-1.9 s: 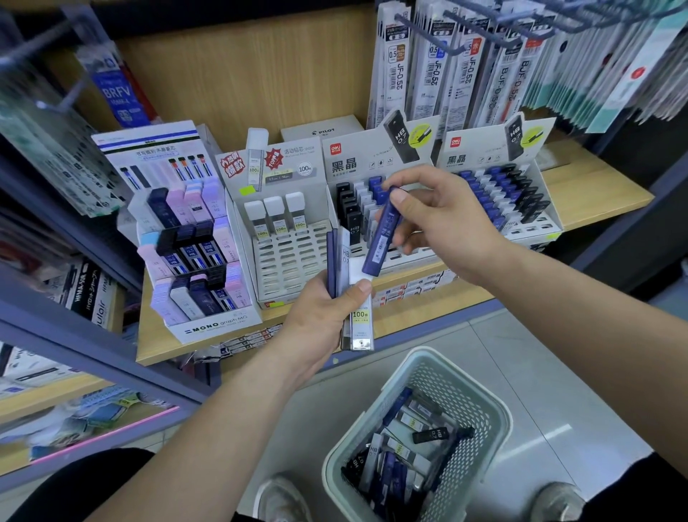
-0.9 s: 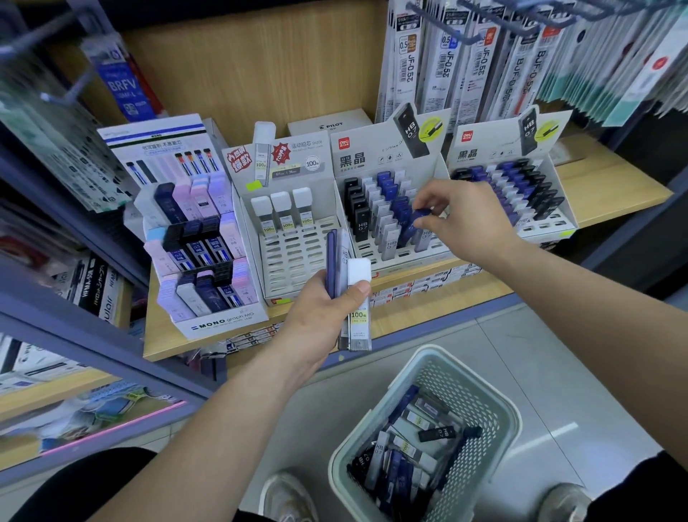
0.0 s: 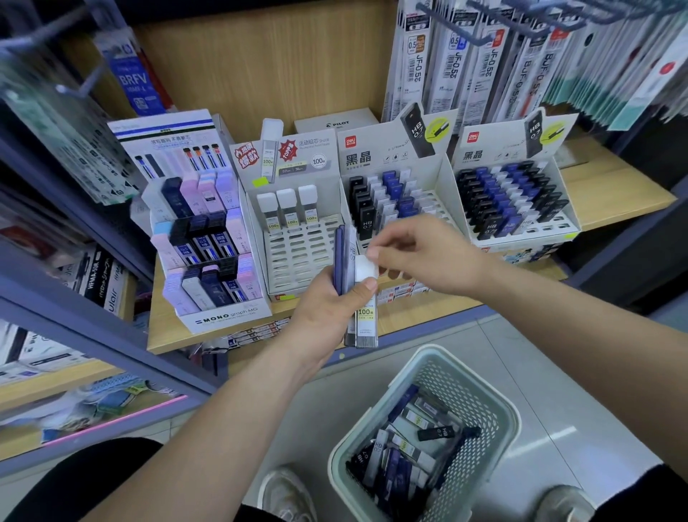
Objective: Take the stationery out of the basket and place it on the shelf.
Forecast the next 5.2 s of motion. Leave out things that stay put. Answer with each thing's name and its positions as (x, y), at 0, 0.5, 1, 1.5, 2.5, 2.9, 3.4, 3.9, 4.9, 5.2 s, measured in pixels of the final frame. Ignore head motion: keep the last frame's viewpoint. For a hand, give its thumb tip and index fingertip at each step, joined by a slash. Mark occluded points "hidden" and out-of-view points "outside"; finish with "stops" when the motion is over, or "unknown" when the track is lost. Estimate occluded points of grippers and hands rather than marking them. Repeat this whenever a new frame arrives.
white-capped pencil lead case: (367, 301) (360, 294) (352, 199) (333, 203) (326, 201) stops
white-capped pencil lead case: hidden hidden (312, 298) (295, 289) (297, 286) (303, 286) (324, 243) (278, 206) (270, 216) (270, 216)
white-capped pencil lead case: hidden hidden hidden hidden hidden hidden (299, 290) (265, 304) (243, 293) (250, 292)
clear HB pencil lead case: (351, 256) (341, 257) (296, 257) (270, 250) (270, 246) (280, 246) (279, 247) (250, 264) (217, 258) (231, 255)
blue pencil lead case: (343, 260) (330, 257) (287, 260) (261, 253) (261, 250) (269, 250) (269, 251) (237, 266) (205, 260) (217, 259)
blue pencil lead case: (338, 262) (325, 259) (282, 262) (255, 254) (256, 252) (264, 251) (264, 253) (230, 269) (196, 263) (208, 263)
left hand: (377, 279)/(371, 266) (360, 269)/(358, 262) (312, 275)/(313, 272) (292, 266)/(294, 264) (290, 262)/(294, 257) (297, 262)/(302, 253) (297, 266)/(301, 258) (266, 285)/(271, 287) (236, 270)/(237, 256) (248, 271)/(250, 256)
right hand: (369, 252)/(370, 258) (362, 257)/(363, 253) (358, 185)/(365, 183) (332, 195)/(336, 193) (330, 185)/(327, 180) (297, 240)/(296, 246) (329, 209)/(328, 209) (281, 191)/(280, 187) (276, 205)/(265, 196) (244, 255)/(241, 258)

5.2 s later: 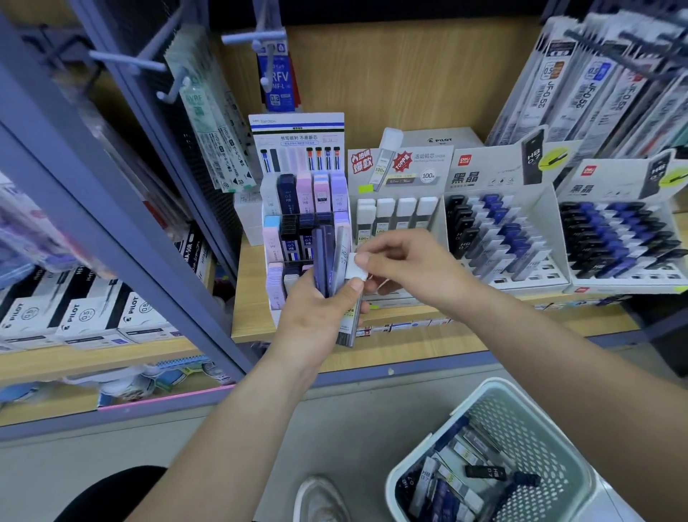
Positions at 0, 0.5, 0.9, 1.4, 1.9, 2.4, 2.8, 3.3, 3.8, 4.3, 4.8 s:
white-capped pencil lead case: (351, 298) (410, 217) (397, 220) (388, 222) stops
clear HB pencil lead case: (343, 258) (348, 266) (351, 263) (351, 263) (359, 264) (434, 264) (601, 250) (555, 200) (536, 205) (533, 203) (530, 203)
blue pencil lead case: (329, 260) (337, 265) (337, 264) (340, 264) (347, 263) (383, 270) (476, 278) (496, 247) (480, 236) (471, 236) (470, 236)
blue pencil lead case: (319, 263) (327, 266) (330, 265) (332, 266) (339, 264) (372, 269) (461, 275) (477, 243) (461, 231) (452, 231) (452, 230)
left hand: (357, 277)/(360, 262) (360, 284)/(361, 275) (363, 277)/(362, 276) (361, 275)/(365, 275) (367, 279)/(374, 272) (396, 284)/(401, 286) (483, 292)/(481, 304) (488, 256)/(487, 253) (473, 241)/(480, 238) (464, 240)/(469, 238) (462, 240)/(467, 238)
right hand: (358, 261)/(354, 263) (418, 203)/(423, 198) (399, 209)/(397, 206) (394, 210)/(388, 202) (379, 234)/(373, 227) (453, 243)/(460, 236) (617, 222)/(625, 215) (564, 194)/(567, 192) (544, 194)/(541, 191) (543, 197)/(541, 194) (535, 193)/(529, 189)

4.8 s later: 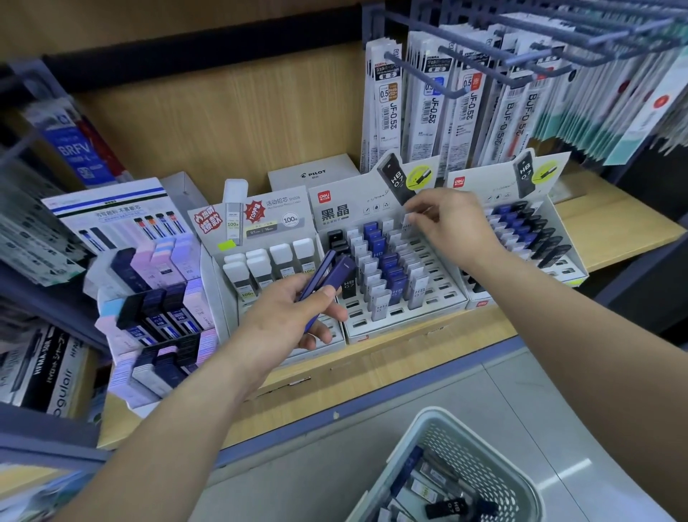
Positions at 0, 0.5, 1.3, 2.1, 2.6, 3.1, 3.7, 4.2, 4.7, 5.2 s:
blue pencil lead case: (333, 282) (341, 278) (402, 294) (409, 285) (398, 297) stops
blue pencil lead case: (317, 277) (327, 272) (354, 269) (336, 281) (325, 292) (335, 289) (385, 282) (458, 276) (427, 223) (424, 227)
left hand: (329, 286)/(337, 282) (339, 284)/(349, 282) (375, 295)/(377, 285) (340, 286)/(339, 304) (331, 298)/(340, 294) (334, 300)/(345, 287) (392, 289)/(386, 280) (443, 283)/(437, 264) (397, 285)/(390, 253) (396, 285)/(391, 253)
right hand: (412, 215)/(406, 211) (403, 214)/(396, 220) (417, 304)/(404, 286) (410, 272)/(418, 262) (410, 297)/(406, 292) (397, 272)/(382, 257) (410, 310)/(413, 312) (454, 237)/(459, 226) (440, 216)/(435, 211) (438, 215)/(430, 214)

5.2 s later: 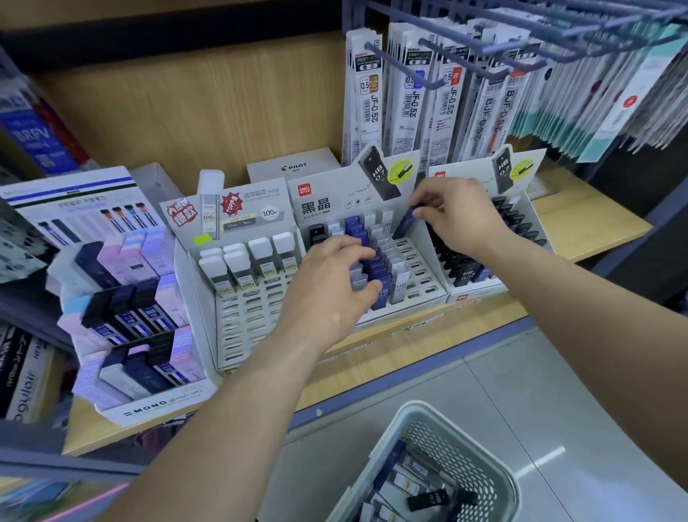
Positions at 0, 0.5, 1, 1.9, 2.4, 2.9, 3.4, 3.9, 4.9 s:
pale green plastic basket: (425, 483) (425, 483) (425, 483) outside outside outside outside outside outside
white-capped pencil lead case: hidden hidden hidden hidden hidden hidden (433, 497) (461, 507) (479, 427)
black HB pencil lead case: (428, 499) (428, 499) (428, 499) (428, 499) (431, 505) (427, 513) (442, 506) (465, 496) (439, 440)
bunch of white-capped lead cases: hidden hidden hidden hidden hidden hidden hidden (447, 466) (407, 406)
left hand: (377, 279)/(372, 247) (374, 274)/(368, 238) (403, 487)/(396, 447) (436, 516)/(426, 454) (433, 521)/(418, 461) outside/(414, 489) (425, 512)/(417, 486) (480, 502)/(471, 491) (462, 437)/(453, 421)
right hand: (420, 210)/(411, 209) (412, 213)/(408, 199) (494, 427)/(495, 418) (494, 448)/(501, 474) (491, 450)/(514, 486) (487, 452)/(504, 482) (487, 453)/(510, 488) (516, 462)/(514, 466) (504, 388)/(502, 382)

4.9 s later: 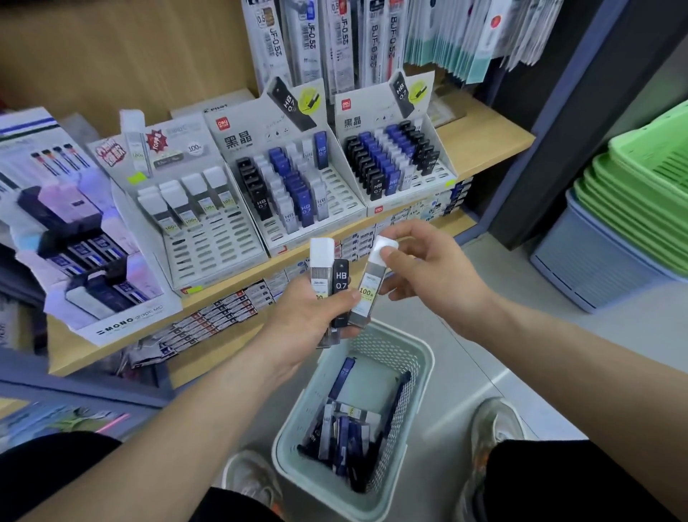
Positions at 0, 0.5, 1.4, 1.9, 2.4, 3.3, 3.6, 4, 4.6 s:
white-capped pencil lead case: (372, 281) (292, 228) (199, 195) stops
black HB pencil lead case: (341, 291) (213, 270) (127, 292) (140, 286) (147, 282) (390, 176) (442, 152) (441, 159) (429, 165)
bunch of white-capped lead cases: (321, 278) (198, 259) (123, 285) (136, 280) (148, 278) (293, 213) (334, 198) (341, 192) (339, 196)
left hand: (361, 290)/(358, 285) (239, 260)/(235, 262) (169, 278)/(167, 277) (179, 273)/(179, 272) (188, 272)/(189, 267) (318, 227)/(311, 221) (359, 212)/(355, 206) (365, 204)/(361, 198) (364, 208)/(363, 203)
right hand: (384, 248)/(383, 244) (302, 202)/(300, 193) (201, 180)/(190, 176) (200, 184)/(191, 178) (160, 254)/(159, 255) (409, 159)/(406, 154) (458, 143)/(456, 139) (451, 159)/(445, 155) (437, 161)/(431, 155)

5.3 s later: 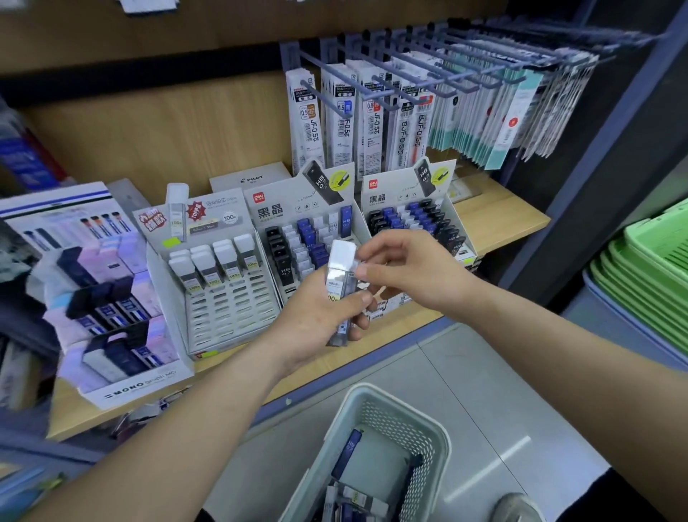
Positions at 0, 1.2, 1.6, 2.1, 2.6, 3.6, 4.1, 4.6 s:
clear HB pencil lead case: (351, 282) (322, 266) (371, 233) (345, 230) (337, 228) hidden hidden hidden
clear HB pencil lead case: hidden hidden hidden (279, 266) (265, 265) (297, 249) (319, 263) (402, 287)
bunch of white-capped lead cases: (339, 279) (276, 282) (271, 275) (259, 266) (240, 268) (236, 259) (261, 257) (341, 256)
left hand: (370, 290)/(371, 278) (306, 298)/(299, 289) (294, 284)/(288, 270) (282, 275)/(281, 265) (266, 279)/(268, 276) (267, 259)/(270, 259) (288, 264)/(290, 260) (364, 269)/(364, 267)
right hand: (355, 270)/(359, 265) (338, 250)/(342, 232) (378, 213)/(378, 205) (355, 226)/(352, 220) (343, 219)/(334, 217) (321, 245)/(318, 237) (332, 264)/(327, 244) (398, 282)/(394, 260)

